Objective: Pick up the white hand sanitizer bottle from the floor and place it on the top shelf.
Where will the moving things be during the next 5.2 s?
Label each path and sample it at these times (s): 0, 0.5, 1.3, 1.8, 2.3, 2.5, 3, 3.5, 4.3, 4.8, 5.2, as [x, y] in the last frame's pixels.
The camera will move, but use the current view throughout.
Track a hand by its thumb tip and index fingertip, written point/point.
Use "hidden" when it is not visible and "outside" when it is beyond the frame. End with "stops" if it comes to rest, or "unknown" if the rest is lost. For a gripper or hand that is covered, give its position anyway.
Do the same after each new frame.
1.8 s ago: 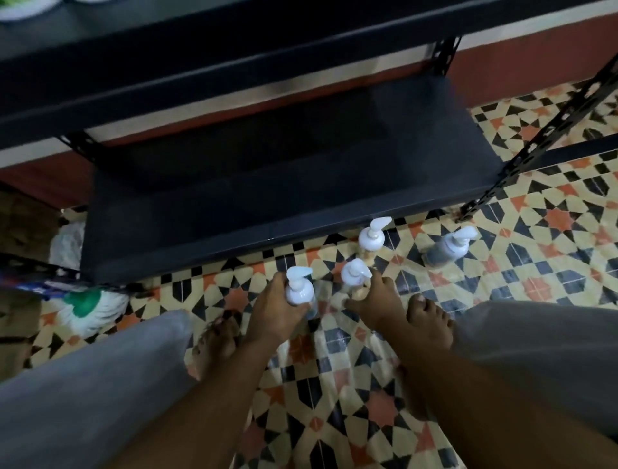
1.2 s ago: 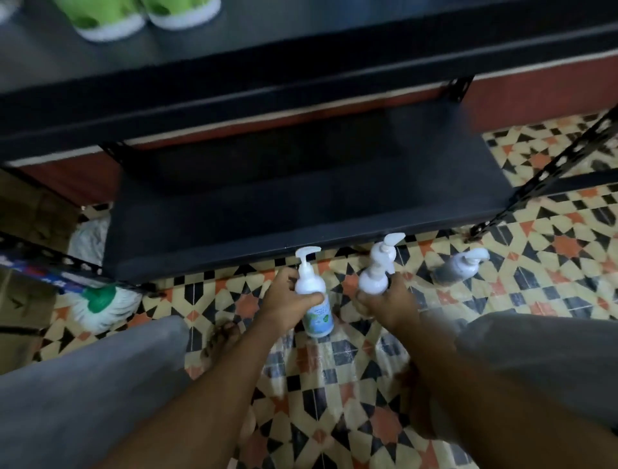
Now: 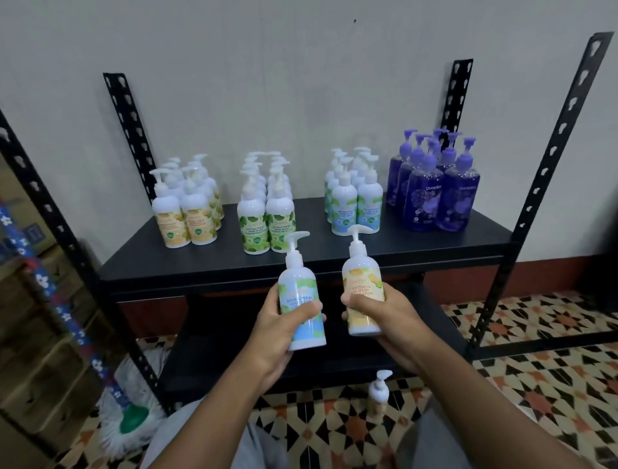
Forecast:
white pump bottle with blue label: [300, 303] [325, 270] [343, 220] [345, 218] stops
white pump bottle with yellow label: [363, 292] [388, 252] [390, 220] [391, 222] [392, 222] [392, 222] [325, 229] [164, 223] [164, 237] [162, 233] [161, 230]
left hand: [322, 305]/[308, 280] [346, 276]/[329, 262] [364, 232]/[338, 209] [359, 237]/[335, 222] [361, 235]/[337, 222] [363, 238]/[334, 222] [236, 254]/[229, 257] [146, 269]/[124, 259] [144, 275]/[133, 259] stops
right hand: [341, 299]/[346, 292] [362, 263]/[376, 253] [367, 233]/[387, 212] [369, 235]/[390, 214] [368, 234]/[390, 213] [368, 235]/[390, 213] [302, 246]/[322, 224] [146, 237]/[166, 218] [161, 261]/[176, 236] [160, 255]/[177, 234] [159, 249]/[177, 235]

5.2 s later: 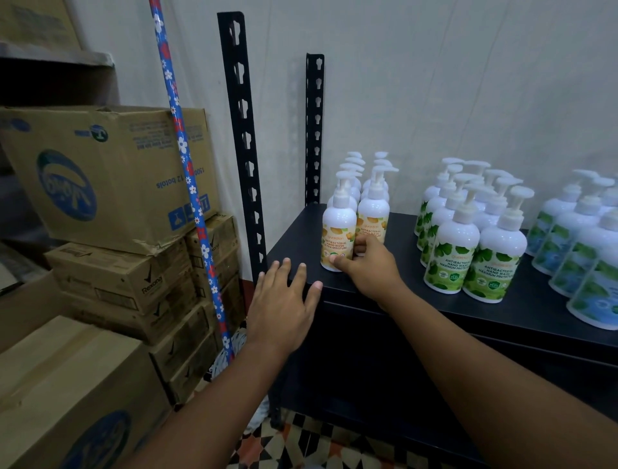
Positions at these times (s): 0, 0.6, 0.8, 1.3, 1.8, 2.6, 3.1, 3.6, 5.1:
white pump bottle with yellow label: outside outside outside outside outside outside outside [557, 402] [529, 400]
left hand: [315, 283]/[302, 260] [316, 282]/[301, 259] [328, 292]/[307, 268] [528, 437]/[497, 410] outside outside outside [592, 398]/[584, 387] [577, 415]/[530, 390]
right hand: [331, 256]/[349, 242] [331, 259]/[351, 243] [356, 275]/[371, 260] outside outside outside outside outside outside

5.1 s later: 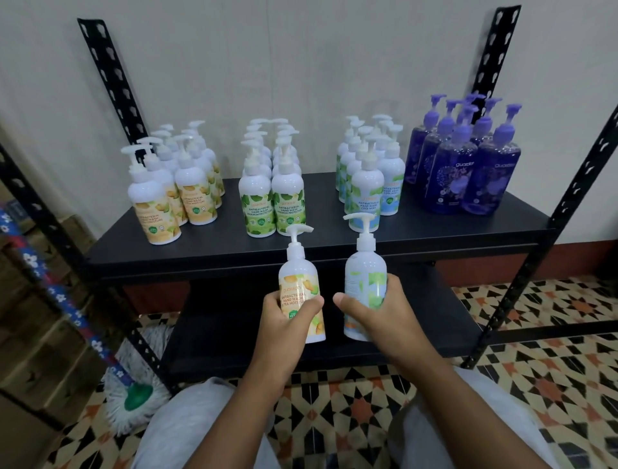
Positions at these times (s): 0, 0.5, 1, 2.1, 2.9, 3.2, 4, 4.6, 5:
white pump bottle with yellow label: [300, 297] [305, 294] [319, 259] [319, 244] [316, 250] [275, 252] [154, 239] [182, 215] [190, 212]
white pump bottle with blue label: [364, 292] [371, 292] [385, 254] [401, 200] [396, 194] stops
left hand: [319, 295]/[300, 289] [326, 298]/[314, 287] [343, 263]/[323, 249] [340, 244]/[326, 234] [337, 252]/[323, 241] [298, 253]/[281, 241] [173, 243]/[152, 224] [202, 234]/[168, 224] [200, 228]/[175, 233]
right hand: [339, 295]/[360, 278] [339, 294]/[362, 283] [358, 270]/[381, 245] [387, 227]/[413, 198] [384, 222]/[410, 198] [367, 220]/[379, 206] [212, 267]/[223, 239] stops

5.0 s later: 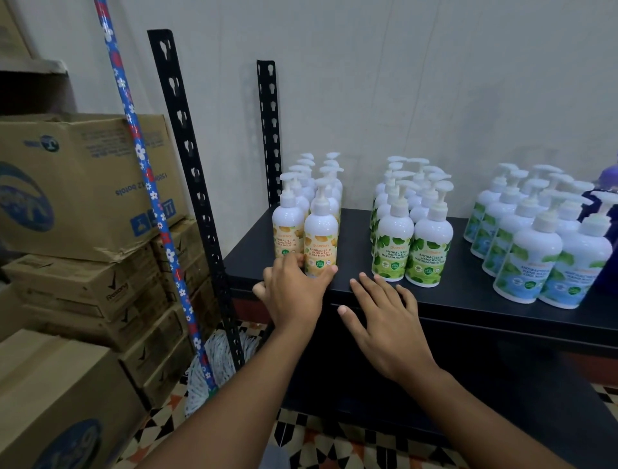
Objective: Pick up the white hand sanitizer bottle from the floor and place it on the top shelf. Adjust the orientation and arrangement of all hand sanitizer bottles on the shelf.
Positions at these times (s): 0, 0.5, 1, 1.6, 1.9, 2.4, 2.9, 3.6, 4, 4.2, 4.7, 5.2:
left hand: [334, 261]/[306, 260] [332, 254]/[306, 256] [331, 254]/[304, 254] [301, 167]/[293, 175] [303, 118]/[298, 125] [300, 121]/[297, 127] [299, 151]/[302, 144] [311, 152]/[307, 156] [313, 152]/[304, 155] [307, 144]/[301, 158] [300, 163]/[306, 164] [304, 161]/[303, 166]
right hand: [345, 306]/[352, 276] [345, 307]/[352, 276] [343, 306]/[351, 277] [368, 215]/[372, 231] [371, 152]/[371, 168] [349, 121]/[349, 134] [345, 151]/[341, 147] [348, 157]/[339, 164] [349, 158]/[344, 166] [347, 151]/[350, 159] [331, 166]/[330, 175] [340, 165]/[336, 171]

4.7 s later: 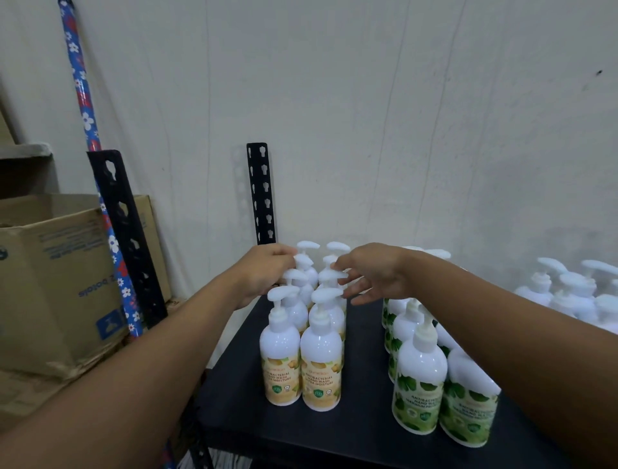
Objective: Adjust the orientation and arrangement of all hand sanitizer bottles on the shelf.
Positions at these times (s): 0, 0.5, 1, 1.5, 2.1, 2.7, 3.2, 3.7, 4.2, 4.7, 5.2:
left hand: [296, 264]/[303, 263] [300, 258]/[299, 263] [289, 254]/[293, 265] [291, 274]/[300, 274] [294, 272]/[295, 277] [281, 294]/[280, 295] [279, 297]/[285, 294] [276, 297]/[287, 291] [337, 254]/[333, 248] [439, 317]/[419, 293] [429, 317]/[436, 296]
right hand: [332, 267]/[332, 272] [344, 265]/[340, 267] [348, 240]/[351, 250] [346, 281]/[338, 274] [346, 282]/[342, 279] [336, 301]/[335, 289] [348, 309]/[340, 296] [345, 310]/[342, 295] [446, 292]/[427, 287] [545, 335]/[522, 332] [515, 337]/[475, 298]

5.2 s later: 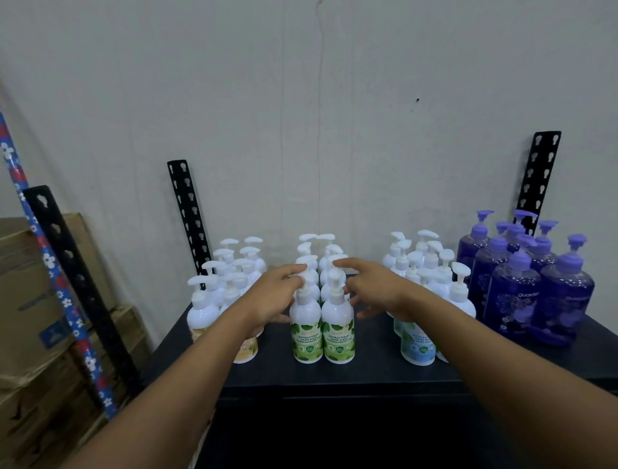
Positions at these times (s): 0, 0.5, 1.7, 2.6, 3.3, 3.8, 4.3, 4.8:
left hand: [300, 280]/[308, 265] [308, 275]/[303, 271] [306, 260]/[305, 260] [299, 244]/[290, 244] [304, 248]/[300, 250] [305, 247]/[309, 249] [304, 245]/[309, 247] [302, 236]/[303, 231]
right hand: [351, 284]/[333, 264] [352, 285]/[349, 273] [350, 262]/[340, 258] [350, 242]/[349, 248] [340, 254]/[337, 250] [344, 251]/[338, 249] [342, 244]/[338, 247] [325, 236]/[325, 237]

